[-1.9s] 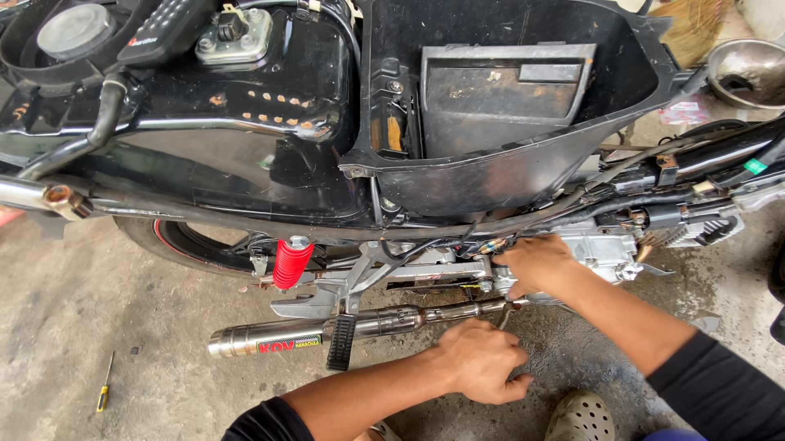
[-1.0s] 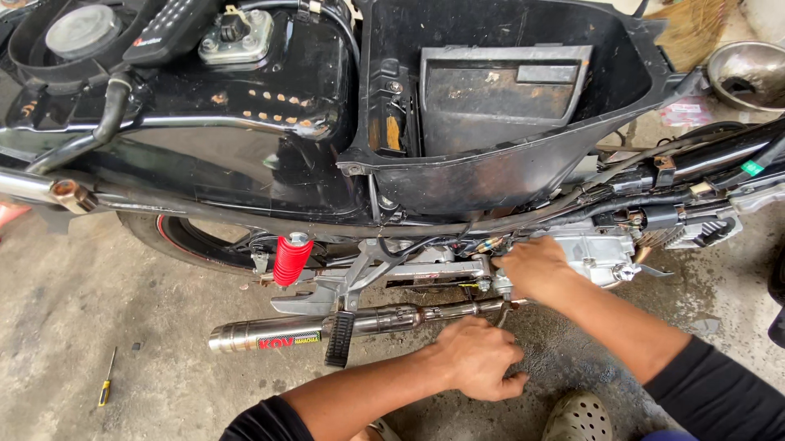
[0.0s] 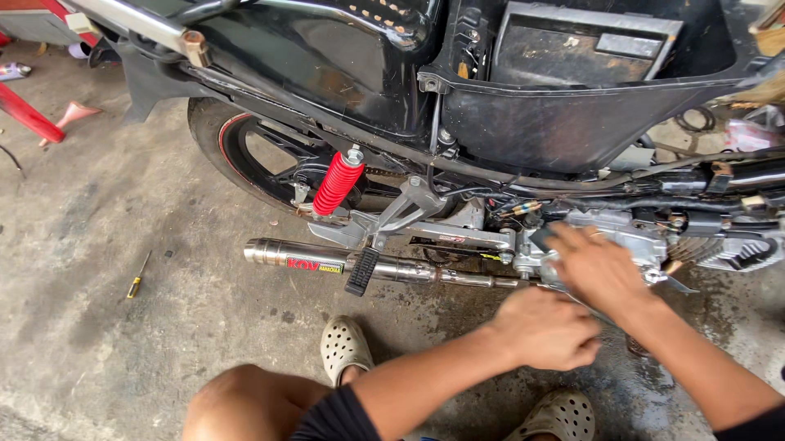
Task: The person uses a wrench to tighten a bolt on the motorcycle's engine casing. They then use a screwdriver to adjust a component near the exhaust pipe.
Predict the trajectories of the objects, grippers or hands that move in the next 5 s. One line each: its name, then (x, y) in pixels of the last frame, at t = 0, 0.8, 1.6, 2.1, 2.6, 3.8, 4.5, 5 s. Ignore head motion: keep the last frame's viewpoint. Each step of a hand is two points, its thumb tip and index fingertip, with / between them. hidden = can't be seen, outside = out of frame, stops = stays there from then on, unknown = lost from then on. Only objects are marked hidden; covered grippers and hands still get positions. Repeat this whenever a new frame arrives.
small dark gray sandpaper piece: (542, 239) (570, 253) (582, 240) (567, 244) (531, 244) (545, 238) (524, 237) (525, 237)
kick-start lever with ribbed rubber grip: (546, 331) (527, 330) stops
left hand: (600, 343)/(571, 343) (581, 301)/(543, 259) (585, 257)/(535, 243) (580, 302)/(539, 269) (559, 302)/(525, 256) (569, 290)/(523, 237) (553, 255)/(524, 241) (553, 261)/(520, 241)
right hand: (549, 262)/(544, 240) (584, 249)/(581, 245) (606, 239)/(600, 239) (583, 246)/(581, 243) (556, 273)/(536, 249) (567, 243)/(559, 242) (576, 241)/(569, 236) (581, 239)/(573, 235)

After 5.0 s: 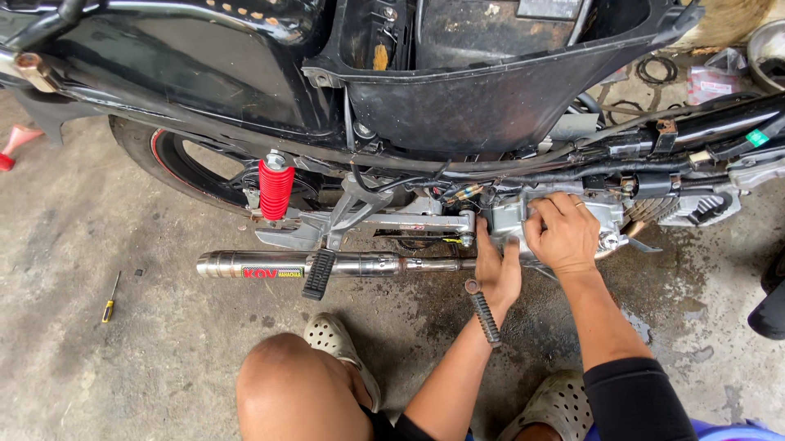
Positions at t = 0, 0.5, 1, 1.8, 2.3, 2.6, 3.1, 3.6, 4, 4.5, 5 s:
left hand: (511, 237)/(480, 219) (502, 235)/(483, 214) (508, 245)/(485, 216) (507, 243)/(486, 218) (513, 240)/(496, 218) (516, 228)/(495, 219) (517, 248)/(497, 232) (513, 237)/(494, 221) (510, 241)/(493, 228) stops

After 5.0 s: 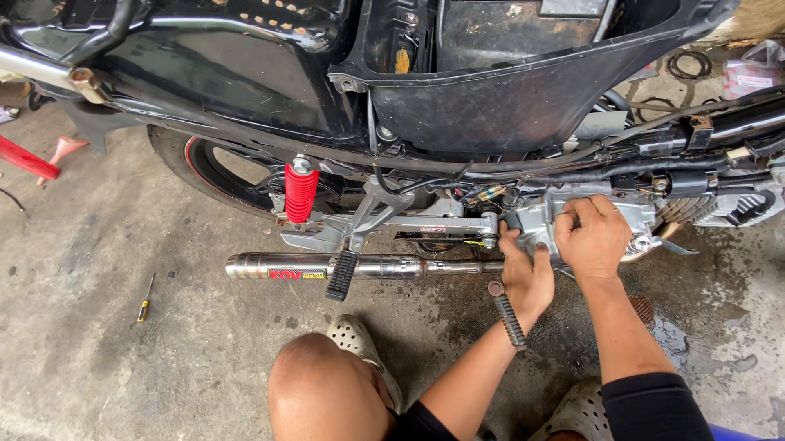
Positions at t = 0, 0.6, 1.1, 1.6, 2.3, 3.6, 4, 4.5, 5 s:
left hand: (540, 247)/(517, 233) (539, 246)/(521, 241) (535, 238)/(520, 231) (551, 241)/(528, 227) (540, 226)/(505, 216) (552, 232)/(513, 226) (544, 230)/(507, 218) (551, 242)/(511, 230) (546, 231)/(507, 219)

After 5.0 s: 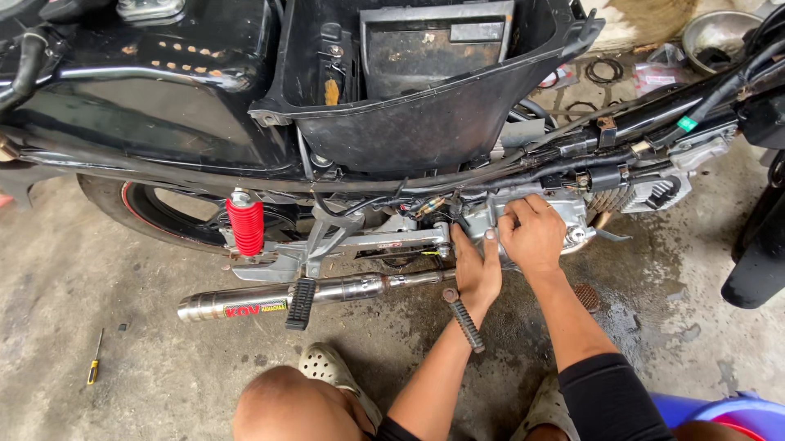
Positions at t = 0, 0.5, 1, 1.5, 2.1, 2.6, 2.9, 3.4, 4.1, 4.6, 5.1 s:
small dark gray sandpaper piece: (462, 225) (462, 226) (462, 225) (459, 225) (459, 222) (462, 224) (460, 227) (461, 234) (459, 224) (463, 230) (478, 242)
left hand: (489, 232)/(455, 225) (492, 230)/(457, 226) (488, 235)/(459, 230) (485, 226)/(454, 223) (482, 226)/(454, 223) (488, 230)/(456, 226) (491, 228)/(458, 226) (495, 241)/(460, 234) (494, 235)/(454, 226) (490, 238)/(459, 233) (517, 273)/(482, 248)

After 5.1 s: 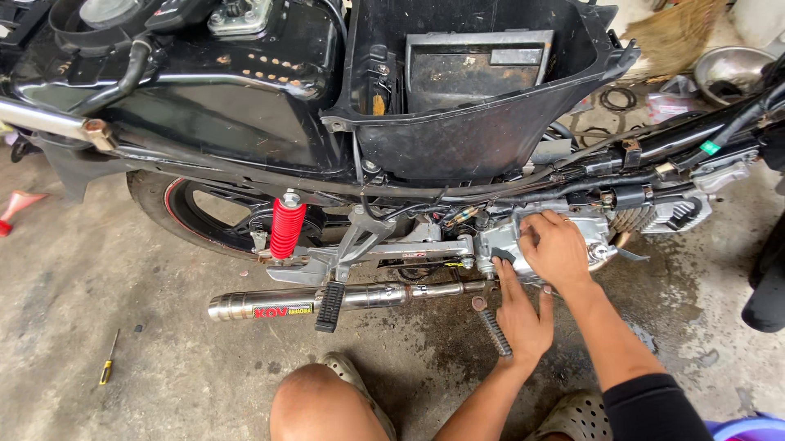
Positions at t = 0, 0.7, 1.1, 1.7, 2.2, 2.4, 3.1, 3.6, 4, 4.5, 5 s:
small dark gray sandpaper piece: (502, 256) (702, 341) (654, 312) (592, 275) (539, 243) (547, 241) (553, 241) (541, 237) (532, 241) (529, 244) (491, 235)
kick-start lever with ribbed rubber grip: (493, 328) (493, 328) (493, 328) (493, 328) (493, 328) (493, 328) (493, 328) (493, 328) (493, 328) (484, 320) (451, 328)
left hand: (541, 287)/(505, 263) (635, 343)/(629, 327) (538, 310)/(498, 274) (524, 293)/(485, 263) (520, 295)/(494, 261) (524, 289)/(487, 257) (527, 248)/(483, 239) (541, 274)/(487, 251) (556, 299)/(499, 262) (514, 302)/(486, 286) (485, 329)/(448, 323)
right hand: (529, 236)/(524, 231) (703, 335)/(694, 312) unknown

